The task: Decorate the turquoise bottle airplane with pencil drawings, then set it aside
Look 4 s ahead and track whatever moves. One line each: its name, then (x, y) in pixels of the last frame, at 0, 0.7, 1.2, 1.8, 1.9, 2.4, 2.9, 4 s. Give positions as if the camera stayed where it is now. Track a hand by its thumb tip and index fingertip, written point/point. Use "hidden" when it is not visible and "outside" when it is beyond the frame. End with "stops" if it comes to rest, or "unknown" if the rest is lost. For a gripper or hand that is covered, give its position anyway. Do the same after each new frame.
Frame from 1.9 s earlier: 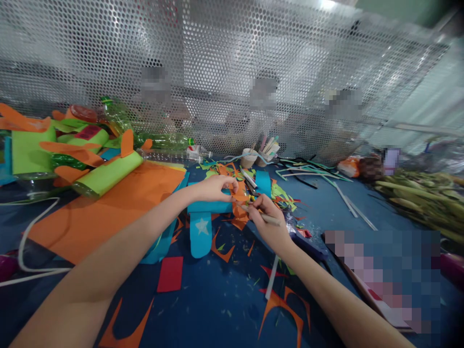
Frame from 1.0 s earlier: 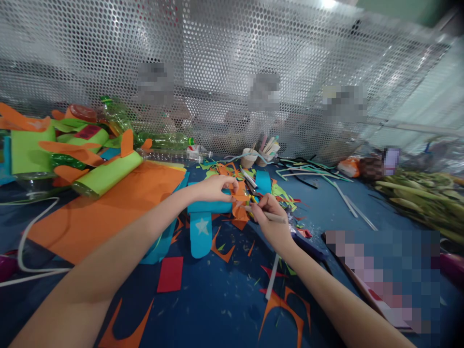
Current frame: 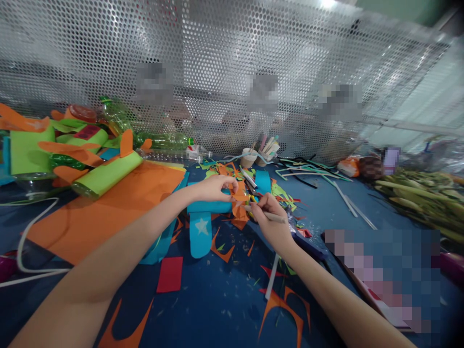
turquoise bottle airplane: (216, 206) (216, 206) (216, 206) (214, 204) (214, 203) (213, 203) (221, 207) (233, 209)
gray drawing pencil: (268, 215) (267, 215) (267, 214) (274, 201) (274, 203) (268, 204) (280, 203) (283, 198)
left hand: (235, 201)/(236, 195) (235, 200)/(236, 195) (236, 201)/(236, 195) (234, 200)/(235, 186) (229, 200)/(232, 181) (226, 199)/(220, 190) (234, 208)/(233, 191) (223, 212)/(206, 208)
right hand: (251, 204)/(260, 212) (250, 204)/(261, 211) (251, 205)/(261, 212) (268, 192)/(265, 193) (271, 192)/(265, 194) (260, 196)/(258, 198) (270, 192)/(267, 193) (272, 192)/(273, 189)

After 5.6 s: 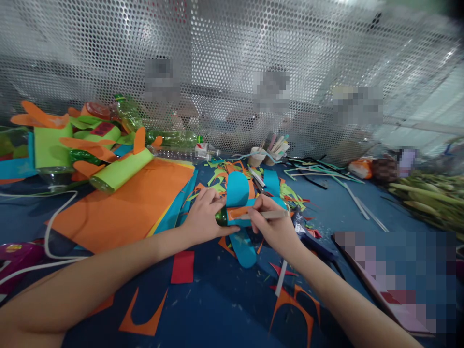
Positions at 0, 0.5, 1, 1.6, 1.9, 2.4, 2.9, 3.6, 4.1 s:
gray drawing pencil: (262, 215) (265, 214) (263, 214) (275, 214) (275, 213) (269, 216) (276, 215) (296, 209) (284, 210)
right hand: (248, 209)/(255, 214) (250, 206)/(257, 213) (248, 205)/(255, 213) (258, 204)/(268, 213) (257, 205)/(266, 213) (251, 208)/(259, 215) (259, 209)/(266, 218) (274, 200)/(283, 211) (265, 202)/(272, 209)

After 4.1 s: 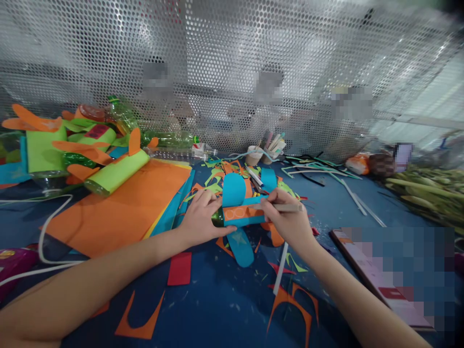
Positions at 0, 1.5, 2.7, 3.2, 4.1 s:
gray drawing pencil: (280, 208) (294, 201) (291, 203) (291, 204) (261, 225)
right hand: (262, 200)/(269, 208) (276, 196)/(284, 204) (274, 200)/(283, 207) (271, 195)/(280, 205) (247, 214)/(255, 224)

